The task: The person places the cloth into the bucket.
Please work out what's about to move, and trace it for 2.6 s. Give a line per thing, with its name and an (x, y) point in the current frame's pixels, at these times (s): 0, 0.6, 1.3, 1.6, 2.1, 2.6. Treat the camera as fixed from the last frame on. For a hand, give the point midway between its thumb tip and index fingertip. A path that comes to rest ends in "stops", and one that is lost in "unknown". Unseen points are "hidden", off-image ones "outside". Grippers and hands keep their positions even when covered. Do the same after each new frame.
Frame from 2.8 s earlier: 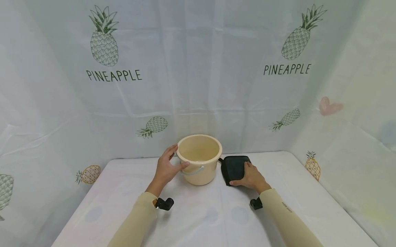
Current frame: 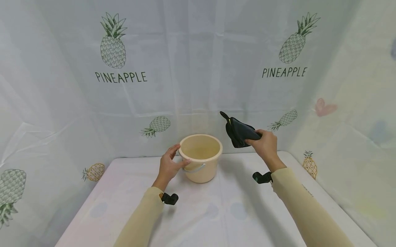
black cloth pouch: (241, 132) (237, 131) (210, 131) (202, 131) (201, 153) (201, 153)
right hand: (253, 137) (247, 136) (219, 135) (212, 135) (210, 135) (214, 137)

